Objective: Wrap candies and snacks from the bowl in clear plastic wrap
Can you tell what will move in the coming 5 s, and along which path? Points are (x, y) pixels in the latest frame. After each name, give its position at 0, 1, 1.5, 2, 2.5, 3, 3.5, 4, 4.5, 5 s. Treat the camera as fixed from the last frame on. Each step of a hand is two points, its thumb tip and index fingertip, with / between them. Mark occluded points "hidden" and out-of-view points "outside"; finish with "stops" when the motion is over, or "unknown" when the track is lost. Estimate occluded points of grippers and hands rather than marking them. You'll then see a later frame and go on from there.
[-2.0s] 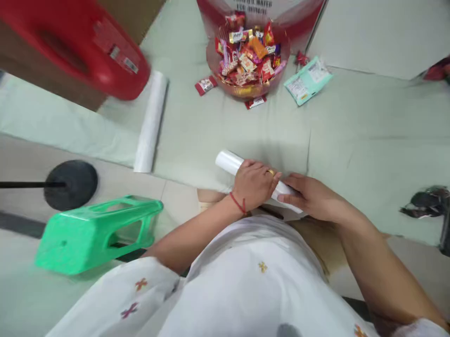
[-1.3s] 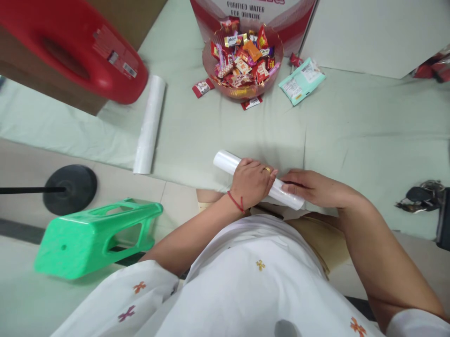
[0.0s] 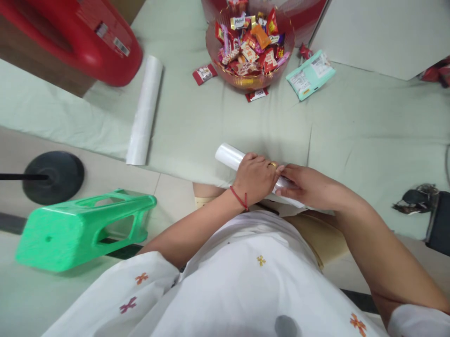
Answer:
left hand: (282, 168)/(272, 173) (279, 190)/(274, 179) (272, 190)/(272, 179) (267, 193)/(270, 181) (267, 177)/(272, 179) (249, 183)/(254, 170) (255, 174)/(254, 171) (258, 175)/(253, 182) (256, 173)/(258, 179) (258, 170)/(261, 177)
right hand: (274, 190)/(275, 184) (278, 196)/(275, 180) (280, 196)/(273, 178) (279, 197)/(272, 179) (278, 198)/(273, 180) (278, 198)/(274, 182) (278, 198)/(274, 182) (278, 198)/(275, 182) (277, 197)/(274, 181) (274, 188)/(269, 181)

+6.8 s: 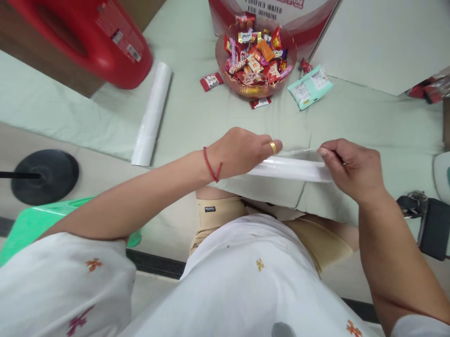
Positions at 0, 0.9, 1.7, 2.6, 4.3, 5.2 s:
white roll of plastic wrap: (285, 168) (310, 167) (307, 191) (279, 177) (237, 168) (246, 164)
clear plastic wrap sheet: (301, 154) (344, 164) hidden (331, 156) (298, 172) (296, 179)
left hand: (267, 151)/(271, 154) (315, 130)/(293, 136) (354, 154)/(336, 160) (296, 169)/(286, 165) (257, 150)/(240, 152) (267, 160)/(244, 157)
right hand: (324, 153)/(320, 156) (373, 161)/(373, 161) (339, 169)/(335, 178) (377, 127)/(360, 136) (357, 159)/(351, 164) (285, 145)/(277, 135)

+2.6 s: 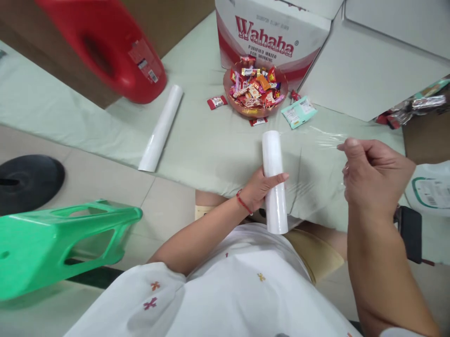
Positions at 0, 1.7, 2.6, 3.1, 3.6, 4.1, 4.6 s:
white roll of plastic wrap: (275, 182) (237, 175) (245, 172) (235, 169) (223, 156) (202, 143) (198, 145)
clear plastic wrap sheet: (316, 164) (291, 181) (289, 185) (287, 181) (280, 175) (287, 175) (277, 177)
left hand: (289, 174)/(280, 173) (256, 159)/(240, 161) (264, 167)/(245, 164) (250, 155)/(232, 160) (235, 139)/(220, 147) (227, 142)/(212, 134) (269, 147)/(264, 136)
right hand: (346, 142)/(336, 149) (339, 169)/(335, 174) (280, 156)/(272, 148) (294, 157)/(299, 166) (313, 164)/(314, 173) (342, 164)/(340, 173) (301, 150)/(302, 156)

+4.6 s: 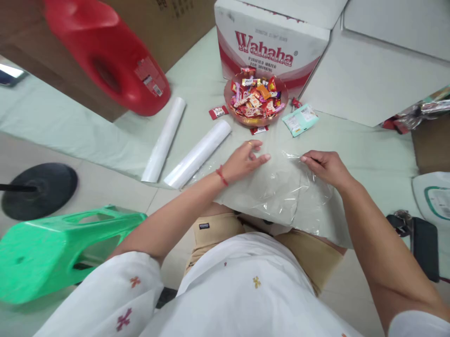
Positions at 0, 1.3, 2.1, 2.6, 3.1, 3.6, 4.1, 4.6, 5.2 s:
clear plastic wrap sheet: (278, 187) (287, 178) (288, 180) (288, 179) (288, 179) (287, 179) (284, 179) stops
left hand: (268, 157)/(263, 146) (273, 153)/(275, 153) (270, 157)/(277, 150) (269, 157)/(277, 150) (269, 157)/(277, 151) (267, 157)/(276, 150) (253, 138)/(260, 136) (273, 199)/(270, 173) (273, 201)/(272, 177)
right hand: (302, 160)/(303, 165) (275, 211)/(271, 205) (285, 213)/(278, 208) (322, 234)/(323, 216) (268, 218)/(265, 203) (268, 224)/(261, 208) (331, 184)/(329, 179) (313, 158)/(317, 158) (278, 149)/(279, 151)

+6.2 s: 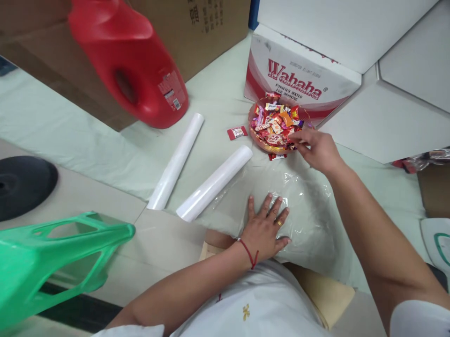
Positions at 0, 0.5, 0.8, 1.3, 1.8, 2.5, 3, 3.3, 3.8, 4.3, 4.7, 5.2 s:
red snack packet: (295, 139) (305, 105) (330, 100) hidden hidden (320, 115) (311, 189) (300, 197) (312, 206) (324, 204) (308, 214) (306, 219)
small red candy: hidden hidden hidden hidden hidden (319, 134) (301, 192) (292, 199) (304, 213) (293, 210) stops
right hand: (292, 148)/(284, 140) (305, 113)/(300, 109) (331, 105)/(328, 103) (295, 117)/(302, 115) (292, 130)/(297, 129) (305, 130)/(308, 125) (306, 201)/(298, 193) (300, 209)/(294, 201) (311, 218)/(310, 215) (318, 207)/(312, 209) (304, 214)/(294, 214) (303, 193)/(291, 185)

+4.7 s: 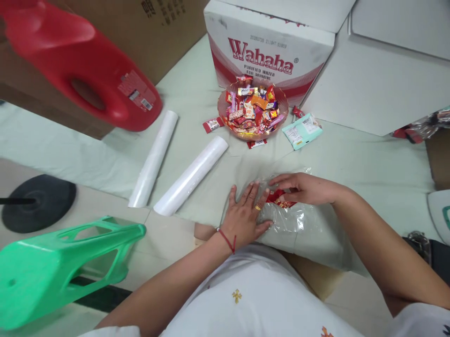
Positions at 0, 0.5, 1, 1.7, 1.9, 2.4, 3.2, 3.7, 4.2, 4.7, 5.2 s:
clear plastic wrap sheet: (284, 202) (284, 202) (282, 198) (278, 191) (277, 194) stops
pink wrapped candy: hidden hidden hidden hidden hidden hidden hidden hidden hidden (279, 80) (264, 87)
left hand: (271, 222)/(268, 190) (272, 223)/(276, 197) (272, 223)/(274, 195) (272, 223)/(273, 195) (272, 222)/(271, 194) (273, 221)/(266, 189) (247, 205)/(249, 193) (267, 212)/(281, 200) stops
right hand: (279, 200)/(272, 200) (279, 178)/(269, 171) (270, 185)/(265, 188) (262, 152)/(259, 153) (278, 166)/(275, 162) (288, 214)/(283, 196) (282, 205)/(274, 190) (281, 206)/(273, 190) (269, 120)/(272, 115) (274, 81)/(286, 87) (266, 97)/(270, 96)

